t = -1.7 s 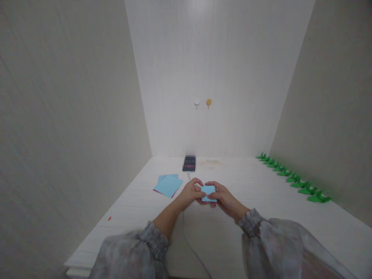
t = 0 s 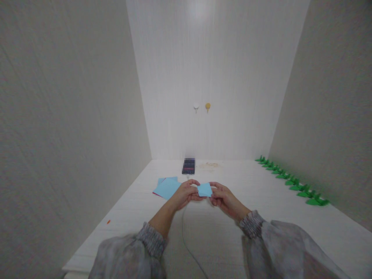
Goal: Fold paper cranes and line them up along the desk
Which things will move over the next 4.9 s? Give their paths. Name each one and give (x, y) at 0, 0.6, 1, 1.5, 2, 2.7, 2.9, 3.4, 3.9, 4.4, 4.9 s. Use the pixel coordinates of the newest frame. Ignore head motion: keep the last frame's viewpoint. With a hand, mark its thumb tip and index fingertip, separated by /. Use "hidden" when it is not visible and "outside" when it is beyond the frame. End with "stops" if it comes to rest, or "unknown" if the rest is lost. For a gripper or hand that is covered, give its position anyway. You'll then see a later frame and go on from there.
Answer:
left hand: (200, 190)/(199, 184) (205, 189)/(200, 184) (202, 191)/(199, 185) (202, 192)/(202, 184) (203, 199)/(205, 186) (205, 201)/(209, 187) (208, 199)/(209, 188) (208, 199)/(209, 187) (207, 200)/(208, 186) (208, 201)/(205, 181) (209, 198)/(203, 185)
right hand: (212, 197)/(208, 186) (204, 202)/(202, 188) (206, 193)/(205, 190) (206, 197)/(204, 190) (208, 190)/(209, 196) (209, 189)/(211, 195) (208, 189)/(212, 195) (209, 187)/(212, 194) (209, 187)/(212, 193) (209, 187)/(213, 185) (210, 187)/(212, 185)

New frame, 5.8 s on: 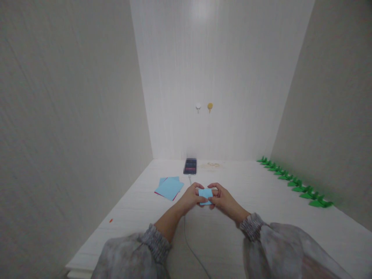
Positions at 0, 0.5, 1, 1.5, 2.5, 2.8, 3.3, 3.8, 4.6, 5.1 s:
folded light blue origami paper: (205, 196) (204, 197) (208, 200) (210, 197) (210, 199) (210, 198) (213, 195) (209, 201) (209, 205) (207, 200)
left hand: (209, 201)/(203, 189) (206, 202)/(200, 188) (208, 205)/(204, 191) (206, 204)/(201, 191) (208, 206)/(202, 191) (206, 205)/(201, 191) (203, 205)/(199, 192) (210, 207)/(204, 193) (209, 212)/(206, 195) (207, 206)/(202, 191)
right hand: (208, 199)/(209, 188) (211, 197)/(209, 187) (205, 198)/(207, 195) (209, 195)/(211, 193) (209, 197)/(211, 194) (208, 196)/(210, 193) (210, 193)/(212, 190) (207, 199)/(209, 194) (206, 196)/(210, 203) (210, 187)/(211, 199)

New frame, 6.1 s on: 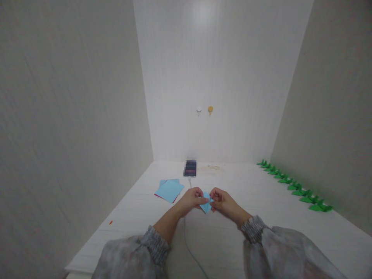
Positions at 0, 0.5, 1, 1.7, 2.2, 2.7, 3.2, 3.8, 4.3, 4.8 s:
left hand: (209, 201)/(203, 197) (203, 198)/(207, 193) (204, 198)/(208, 194) (208, 197)/(209, 201) (209, 206)/(211, 202) (208, 209)/(209, 200) (210, 208)/(209, 194) (213, 210)/(213, 197) (214, 213)/(217, 195) (215, 216)/(218, 194)
right hand: (209, 203)/(212, 198) (208, 202)/(208, 200) (212, 203)/(209, 204) (210, 205)/(209, 211) (208, 206)/(209, 211) (209, 205)/(210, 209) (212, 200)/(213, 202) (212, 202)/(208, 198) (215, 199)/(212, 197) (215, 198)/(211, 197)

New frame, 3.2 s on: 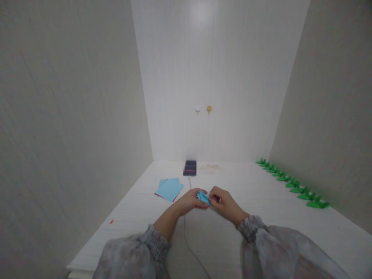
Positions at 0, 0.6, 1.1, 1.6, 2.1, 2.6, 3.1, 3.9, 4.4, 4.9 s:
left hand: (208, 207)/(208, 194) (212, 210)/(212, 197) (213, 212)/(216, 195) (213, 215)/(216, 194) (212, 211)/(216, 201) (214, 212)/(216, 202) (211, 197)/(214, 200) (209, 200)/(211, 199) (210, 198)/(211, 195) (210, 195)/(210, 193)
right hand: (210, 200)/(211, 202) (211, 202)/(207, 198) (214, 199)/(210, 197) (214, 198)/(209, 197) (213, 196)/(209, 195) (214, 197)/(209, 194) (213, 197)/(208, 196) (212, 194)/(207, 196) (210, 192)/(209, 195) (211, 191)/(209, 194)

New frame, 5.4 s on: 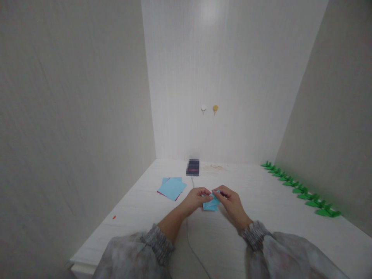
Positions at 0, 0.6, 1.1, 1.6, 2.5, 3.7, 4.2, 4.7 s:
right hand: (215, 192)/(212, 195) (213, 195)/(212, 192) (215, 193)/(212, 195) (220, 188)/(218, 194) (215, 177)/(211, 169) (213, 197)/(211, 199) (215, 200)/(209, 197) (212, 209)/(206, 195)

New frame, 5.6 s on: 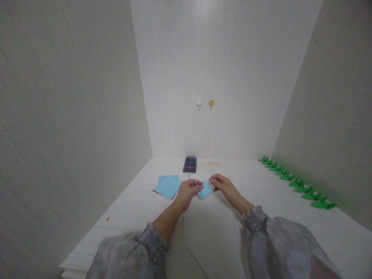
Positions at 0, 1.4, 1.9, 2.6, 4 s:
folded light blue origami paper: (205, 190) (205, 179) (205, 180) (205, 180) (212, 195)
left hand: (204, 187)/(202, 184) (208, 185)/(201, 177) (209, 188)/(201, 176) (208, 187)/(201, 176) (212, 203)/(206, 189)
right hand: (210, 179)/(210, 182) (212, 187)/(205, 183) (211, 188)/(204, 184) (211, 189)/(204, 185) (209, 187)/(210, 190)

